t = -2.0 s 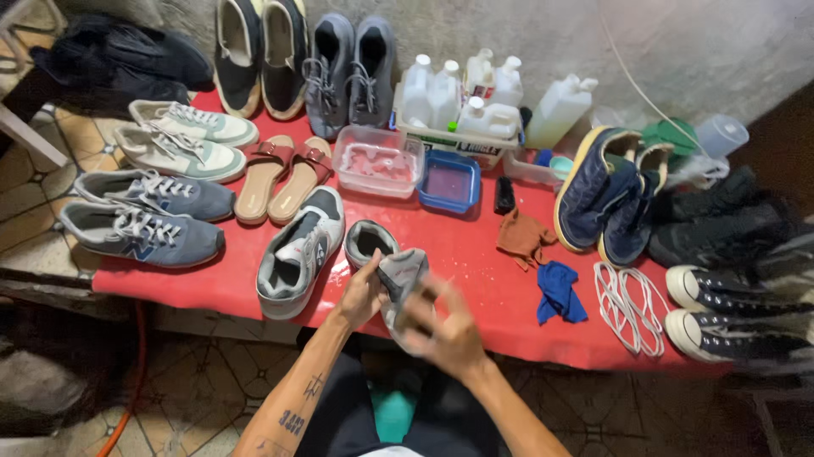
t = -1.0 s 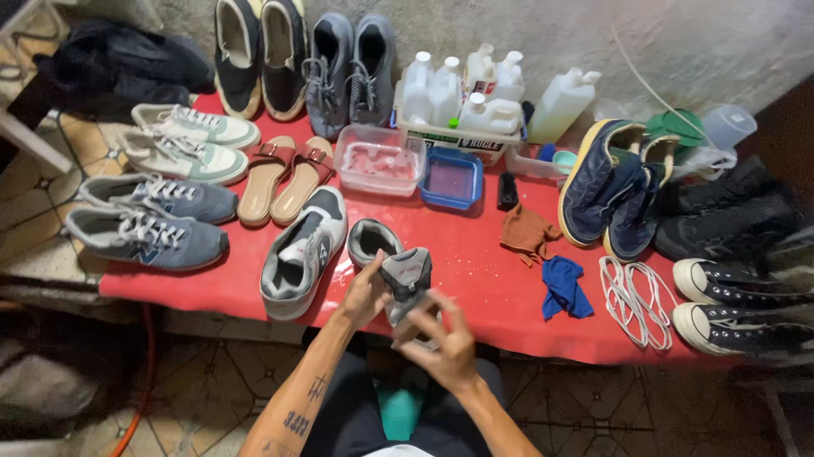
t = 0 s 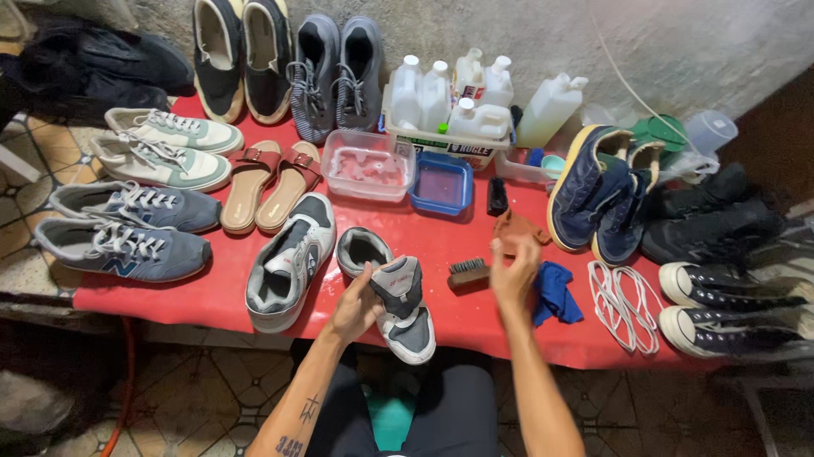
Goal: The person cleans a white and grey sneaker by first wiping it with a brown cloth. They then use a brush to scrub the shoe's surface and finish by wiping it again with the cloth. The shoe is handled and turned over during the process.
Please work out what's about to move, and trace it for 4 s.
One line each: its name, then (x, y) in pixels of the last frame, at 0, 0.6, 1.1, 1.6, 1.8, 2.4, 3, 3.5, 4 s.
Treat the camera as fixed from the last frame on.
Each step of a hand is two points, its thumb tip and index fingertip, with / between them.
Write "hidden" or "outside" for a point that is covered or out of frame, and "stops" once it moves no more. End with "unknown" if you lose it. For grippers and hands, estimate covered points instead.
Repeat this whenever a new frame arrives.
white and grey sneaker: (392, 292) (392, 291) (382, 280) (385, 282) (381, 282) (379, 284) (384, 285) (382, 277) (388, 284)
brown cloth: (518, 231) (514, 257) (385, 291) (385, 294) (408, 263) (385, 289) (380, 295) (401, 262) (378, 312)
left hand: (369, 263)/(400, 263) (368, 263)/(397, 264) (368, 268)/(395, 265) (374, 267)/(409, 275) (376, 268)/(399, 270) (379, 256)/(403, 268) (370, 261)/(404, 275) (377, 265)/(405, 268) (388, 266)/(411, 273)
right hand: (496, 239)/(508, 242) (522, 246)/(521, 239) (381, 317)/(391, 282) (374, 320)/(393, 284) (400, 273)/(422, 246) (372, 312)/(397, 275) (365, 324)/(390, 284) (392, 277)/(423, 244) (360, 328)/(380, 286)

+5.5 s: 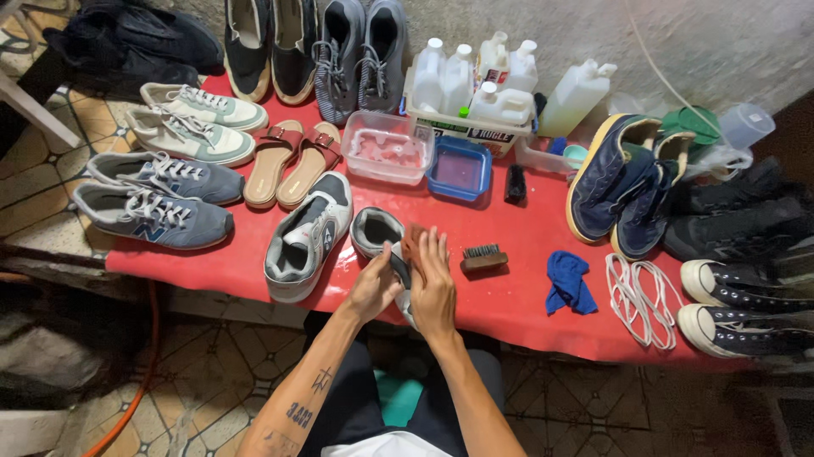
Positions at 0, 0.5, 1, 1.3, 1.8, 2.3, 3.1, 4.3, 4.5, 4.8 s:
brown cloth: (413, 244) (422, 279) (465, 276) (464, 275) (412, 272) (542, 228) (545, 240) stops
left hand: (389, 244)/(414, 245) (389, 238)/(415, 239) (383, 244)/(405, 244) (382, 245)/(404, 243) (385, 248)/(407, 246) (402, 265)/(411, 252) (419, 304)/(423, 302) (391, 273)/(405, 232) (387, 272)/(398, 237) (386, 268)/(388, 237)
right hand: (415, 268)/(422, 233) (418, 288)/(404, 259) (477, 271)/(478, 259) (465, 269)/(472, 257) (410, 297)/(406, 268) (556, 222)/(564, 213) (402, 330)/(441, 271) (394, 275)/(400, 258) (402, 274)/(404, 258) (393, 336)/(435, 283)

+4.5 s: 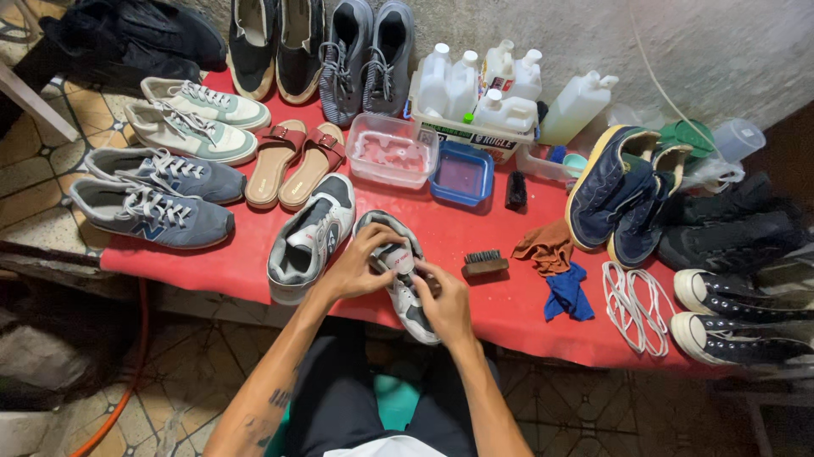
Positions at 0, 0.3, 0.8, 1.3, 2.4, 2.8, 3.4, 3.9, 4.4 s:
white and grey sneaker: (401, 274) (406, 274) (435, 275) (434, 298) (434, 281) (444, 300) (405, 269) (355, 215) (357, 221)
white and grey sneaker: (310, 237) (310, 237) (310, 237) (310, 237) (310, 241) (329, 233) stops
wooden scrub brush: (485, 265) (485, 265) (485, 265) (485, 265) (485, 265) (485, 265) (485, 265) (496, 269) (529, 258)
left hand: (395, 277)/(407, 242) (394, 273)/(397, 242) (389, 249)/(362, 213) (385, 311)/(365, 261) (312, 293)/(269, 271) (341, 285)/(293, 256) (403, 314)/(371, 288) (346, 278)/(284, 260) (343, 281)/(292, 260)
right hand: (410, 279)/(412, 263) (398, 341)/(441, 289) (484, 319)/(498, 288) (501, 316)/(510, 272) (428, 343)/(446, 313) (438, 370)/(455, 344) (433, 317)/(441, 292) (466, 275)/(503, 251) (547, 284)/(578, 273)

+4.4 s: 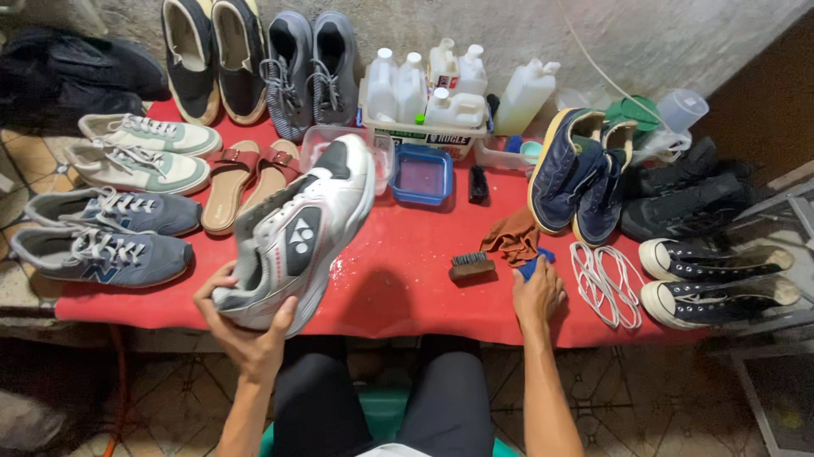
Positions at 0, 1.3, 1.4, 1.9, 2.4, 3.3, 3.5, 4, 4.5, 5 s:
white and grey sneaker: (299, 235) (197, 267) (197, 266) (246, 264) (270, 259) (392, 258) (389, 251) (391, 250) stops
wooden scrub brush: (472, 268) (472, 268) (472, 268) (472, 268) (472, 268) (472, 268) (472, 268) (472, 268) (472, 268) (492, 267)
blue cloth: (534, 264) (361, 239) (377, 232) (433, 257) (422, 249) (469, 267) (475, 270) (560, 277) (547, 273) (553, 292)
left hand: (291, 298)/(235, 283) (197, 339)/(129, 337) (197, 338)/(131, 337) (242, 329)/(181, 323) (265, 322)/(208, 315) (377, 280)/(347, 247) (368, 268)/(337, 235) (364, 272)/(348, 246) (375, 277)/(357, 251) (378, 289)/(358, 246)
right hand: (515, 271)/(544, 256) (334, 255)/(345, 227) (352, 246)/(364, 219) (420, 280)/(420, 251) (404, 272)/(403, 244) (459, 285)/(454, 264) (474, 290)/(463, 271) (565, 269)/(574, 258) (534, 264)/(545, 255) (500, 270)/(513, 266)

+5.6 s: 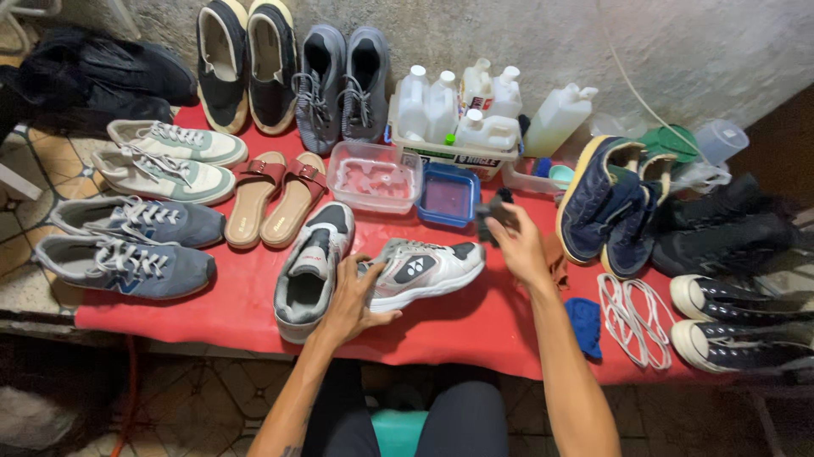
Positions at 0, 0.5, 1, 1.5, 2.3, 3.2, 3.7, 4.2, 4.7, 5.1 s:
white and grey sneaker: (421, 272) (414, 267) (411, 266) (410, 267) (410, 269) (425, 290) (427, 287) (430, 286) (436, 282) (439, 288)
wooden scrub brush: (495, 218) (379, 154) (374, 160) (372, 152) (379, 144) (429, 310) (429, 340) (422, 336) (458, 309) (493, 301)
left hand: (398, 318)/(384, 267) (397, 307)/(384, 257) (396, 306)/(384, 258) (396, 307)/(383, 259) (396, 310)/(383, 262) (410, 336)/(395, 284) (411, 334)/(397, 281) (406, 337)/(399, 283) (410, 334)/(400, 282) (417, 344)/(407, 279)
right hand: (488, 220)/(498, 203) (389, 179)/(387, 154) (392, 183)/(380, 159) (389, 179)/(382, 153) (392, 176)/(400, 154) (458, 299)/(436, 272) (426, 309)/(437, 282) (407, 319)/(414, 294) (407, 320)/(426, 284) (433, 297)/(466, 268)

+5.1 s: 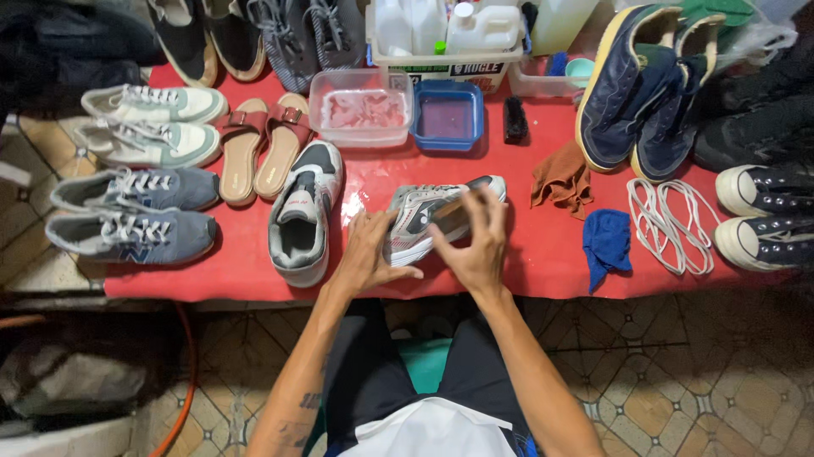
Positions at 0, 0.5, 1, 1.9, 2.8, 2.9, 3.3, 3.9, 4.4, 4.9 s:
wooden scrub brush: (458, 216) (451, 220) (429, 227) (452, 209) (440, 212) (411, 235) (452, 197) (438, 210) (452, 212) (472, 217)
left hand: (421, 278)/(403, 212) (401, 221)/(410, 197) (404, 215)/(415, 189) (403, 269)/(409, 191) stops
right hand: (430, 227)/(462, 191) (427, 240)/(439, 207) (414, 256)/(414, 221) (427, 226)/(443, 191) (415, 228)/(427, 195) (402, 268)/(393, 233) (427, 213)/(447, 179) (413, 222)/(425, 190) (425, 233)/(437, 203) (440, 235)/(460, 204)

